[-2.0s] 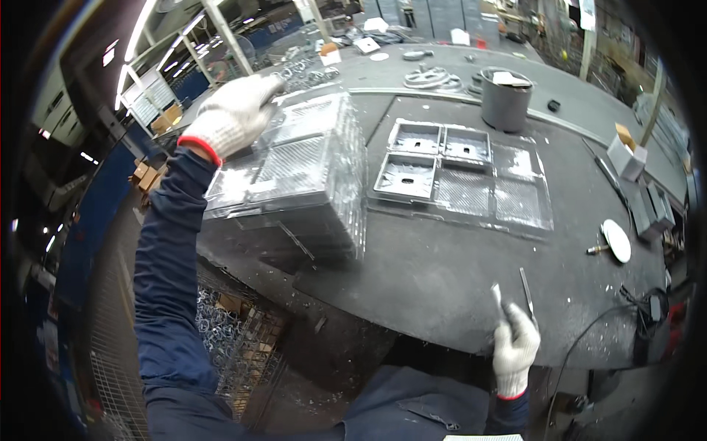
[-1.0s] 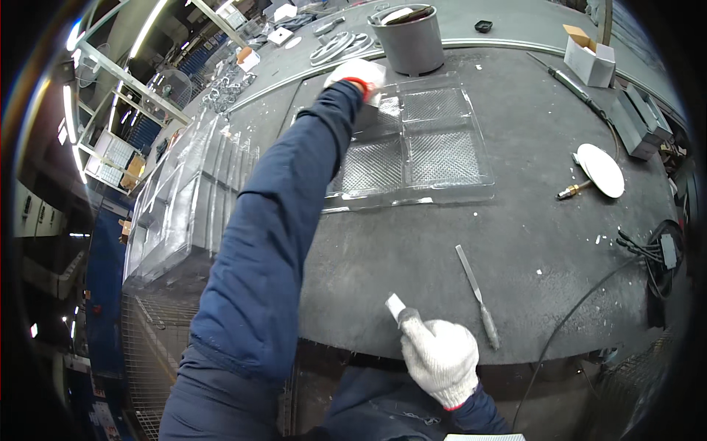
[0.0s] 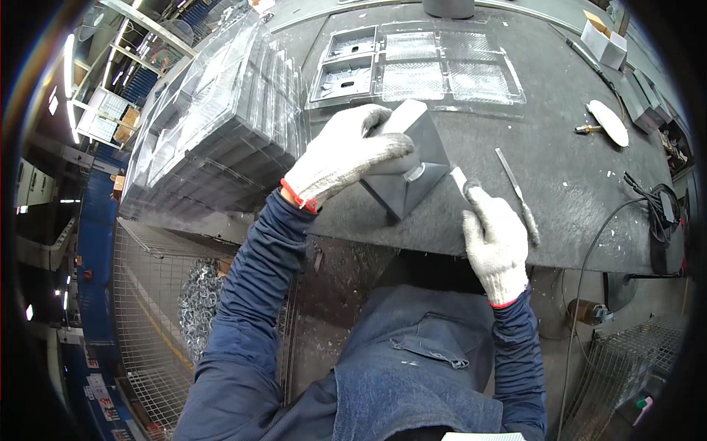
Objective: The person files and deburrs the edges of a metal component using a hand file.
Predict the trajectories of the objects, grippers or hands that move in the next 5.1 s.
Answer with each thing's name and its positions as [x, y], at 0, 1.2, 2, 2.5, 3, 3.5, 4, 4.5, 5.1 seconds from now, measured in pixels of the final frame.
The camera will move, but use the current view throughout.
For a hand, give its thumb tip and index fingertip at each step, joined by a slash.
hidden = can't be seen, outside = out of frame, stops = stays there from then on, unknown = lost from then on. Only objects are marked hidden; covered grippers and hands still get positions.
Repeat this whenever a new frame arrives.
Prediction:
square metal cover with center hole: [409, 163] [390, 168] [401, 165] [406, 175] [407, 176] [402, 175] [410, 181] [368, 175] [386, 173]
rolled white sandpaper strip: [463, 184] [463, 205] stops
thin metal hand file: [518, 195] [526, 190] [519, 224] [433, 206] [422, 206] [423, 198] [429, 215] [428, 231] [432, 222]
left hand: [407, 144]/[395, 123] [362, 146]/[363, 135] [397, 209]/[373, 164] [396, 219]/[386, 187] [397, 221]/[386, 190] [396, 220]/[384, 186] [381, 219]/[369, 192] [396, 131]/[394, 114] [409, 169]/[402, 121]
right hand: [468, 217]/[471, 190] [539, 212]/[539, 196] [514, 250]/[513, 222] [454, 244]/[447, 212] [440, 247]/[435, 218] [442, 234]/[438, 208] [447, 243]/[442, 218] [453, 268]/[449, 241] [456, 258]/[451, 227]

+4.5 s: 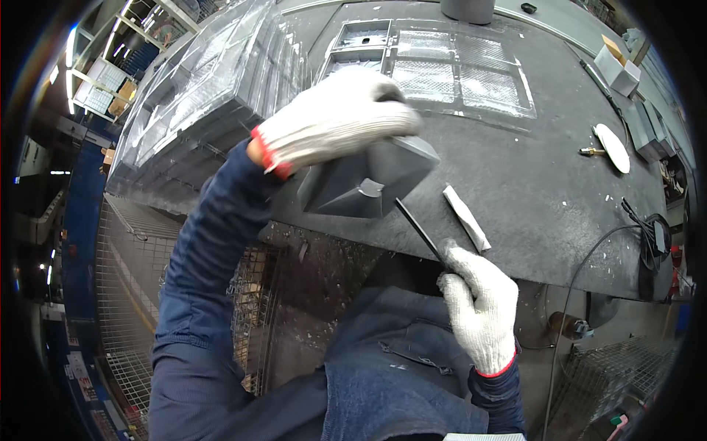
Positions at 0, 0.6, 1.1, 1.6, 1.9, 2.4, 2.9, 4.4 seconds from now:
square metal cover with center hole: [370, 176] [387, 174] [389, 172] [385, 173] [385, 174] [389, 174] [389, 173] [398, 176]
thin metal hand file: [426, 239] [431, 230] [399, 204] [399, 200] [403, 204] [397, 200] [401, 204] hidden
left hand: [407, 134]/[405, 115] [414, 174]/[409, 123] [411, 171]/[412, 124] [404, 163]/[409, 125] [405, 163]/[410, 124] [419, 166]/[409, 124] [415, 166]/[407, 119] [422, 178]/[419, 123]
right hand: [448, 279]/[447, 253] [451, 269]/[450, 237] [420, 248]/[416, 213] [423, 242]/[420, 213] [430, 241]/[428, 211] [411, 225]/[410, 205] [426, 254]/[418, 221] [429, 224]/[414, 199]

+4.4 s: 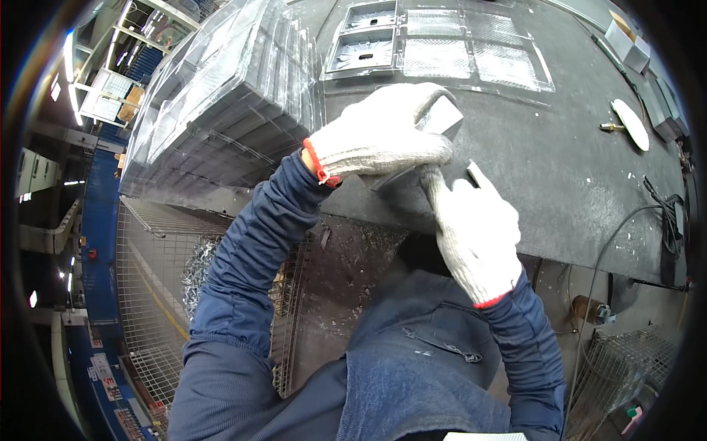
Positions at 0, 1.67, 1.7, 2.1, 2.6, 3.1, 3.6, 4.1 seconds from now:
square metal cover with center hole: [420, 154] [409, 149] [407, 149] [407, 147] [413, 147] [408, 144] [403, 146] [416, 166]
rolled white sandpaper strip: [486, 187] [486, 187] [486, 187] [486, 187] [486, 187] [486, 187] [486, 187] [465, 200]
thin metal hand file: hidden [424, 172] [422, 177] [428, 177] [427, 169] [428, 161] [522, 179] [504, 185]
left hand: [445, 156]/[437, 100] [443, 145]/[426, 105] [444, 146]/[428, 105] [444, 143]/[429, 105] [445, 149]/[427, 102] [443, 136]/[424, 91] [431, 135]/[426, 102] [443, 153]/[441, 119]
right hand: [454, 203]/[437, 178] [450, 206]/[440, 181] [449, 208]/[439, 184] [455, 214]/[444, 189] [447, 213]/[440, 183] [449, 204]/[442, 172] [533, 206]/[539, 181] [489, 225]/[487, 198]

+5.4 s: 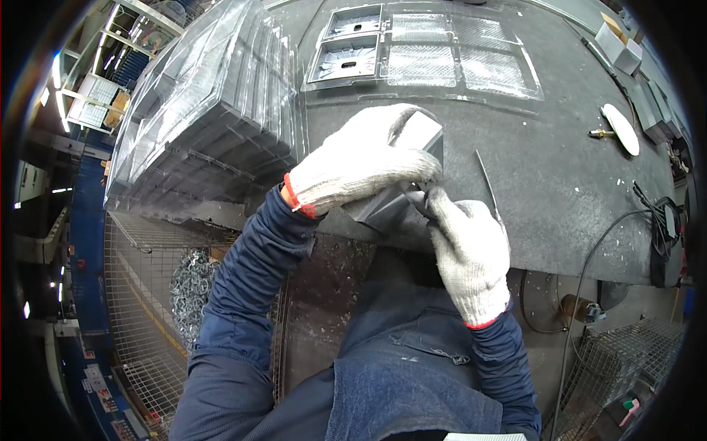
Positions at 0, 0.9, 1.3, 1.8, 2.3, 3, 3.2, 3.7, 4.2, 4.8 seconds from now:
square metal cover with center hole: [398, 179] [412, 181] [416, 184] [412, 183] [412, 183] [388, 174] [390, 176] [411, 181] [413, 183] [389, 176]
rolled white sandpaper strip: [422, 203] [428, 217] [426, 212] [431, 218] [446, 242] [427, 204] [413, 197] [424, 211] [422, 211] [444, 236]
left hand: [436, 168]/[420, 131] [441, 188]/[426, 129] [448, 205]/[448, 141] [444, 183]/[433, 133] [436, 183]/[430, 134] [409, 155]/[408, 122] [413, 162]/[409, 121] [436, 179]/[427, 132] [445, 200]/[441, 156] [419, 159]/[407, 131]
right hand: [437, 225]/[434, 195] [438, 230]/[441, 212] [430, 218]/[439, 211] [444, 235]/[451, 226] [471, 256]/[473, 238] [442, 235]/[446, 195] [418, 213]/[414, 183] [434, 232]/[425, 204] [435, 231]/[432, 208] [459, 261]/[464, 241]

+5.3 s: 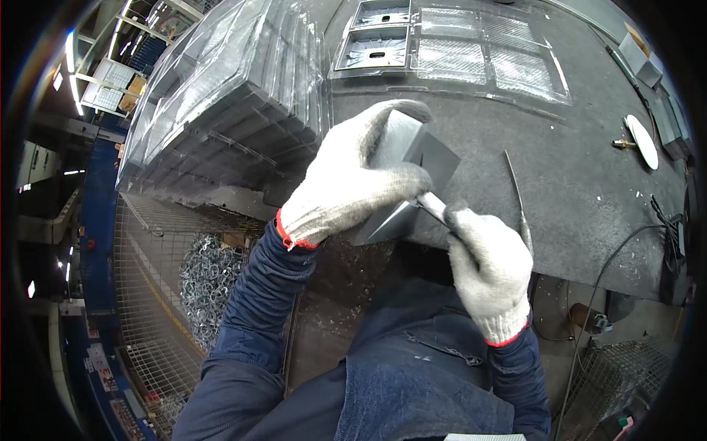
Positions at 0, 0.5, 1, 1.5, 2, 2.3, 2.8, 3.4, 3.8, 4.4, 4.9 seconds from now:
square metal cover with center hole: [409, 171] [431, 160] [435, 179] [421, 173] [410, 172] [415, 176] [421, 169] [400, 157] [411, 176] [422, 183] [414, 184]
rolled white sandpaper strip: [439, 209] [442, 194] [435, 224] [435, 236] [446, 225] [451, 218] [440, 192] [420, 179] [421, 203] [432, 205] [468, 244]
left hand: [424, 180]/[422, 120] [418, 198]/[416, 115] [402, 218]/[409, 151] [400, 206]/[392, 136] [387, 215]/[374, 144] [391, 223]/[381, 153] [423, 190]/[410, 130] [402, 207]/[379, 164] [408, 229]/[393, 193] [413, 230]/[397, 203] [414, 235]/[396, 197]
right hand: [457, 239]/[453, 213] [460, 210]/[457, 185] [441, 237]/[442, 210] [451, 255]/[452, 236] [462, 241]/[460, 222] [463, 225]/[448, 210] [449, 206]/[445, 186] [428, 199]/[425, 180] [428, 221]/[428, 207] [436, 229]/[434, 206] [457, 270]/[475, 242]

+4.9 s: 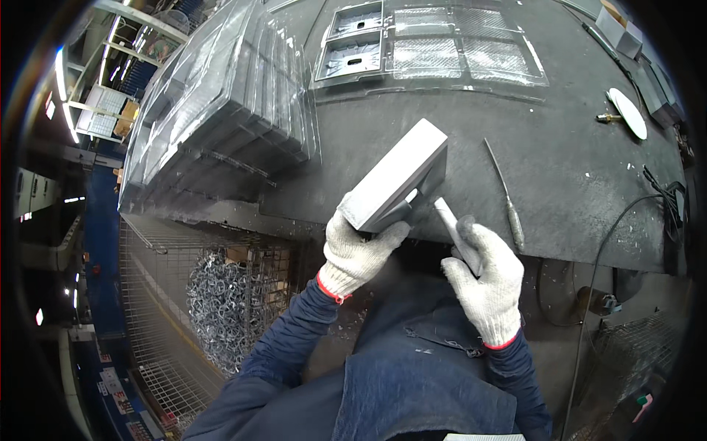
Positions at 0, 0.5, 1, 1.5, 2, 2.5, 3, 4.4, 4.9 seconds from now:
square metal cover with center hole: [400, 180] [411, 170] [408, 150] [410, 162] [416, 163] [404, 164] [424, 174] [412, 165] [419, 171]
rolled white sandpaper strip: [457, 233] [456, 224] [461, 204] [422, 202] [415, 195] [433, 205] [431, 208] [447, 204] [434, 210]
left hand: [404, 229]/[384, 194] [406, 204]/[383, 125] [402, 190]/[383, 146] [393, 206]/[376, 168] [388, 207]/[374, 169] [384, 211]/[372, 170] [393, 218]/[377, 178] [410, 212]/[391, 179] [409, 213]/[390, 183]
right hand: [450, 260]/[464, 230] [466, 245]/[466, 219] [475, 231]/[483, 206] [437, 230]/[435, 199] [435, 215]/[427, 191] [455, 238]/[449, 212] [442, 225]/[437, 202] [429, 204]/[442, 176] [430, 227]/[435, 208]

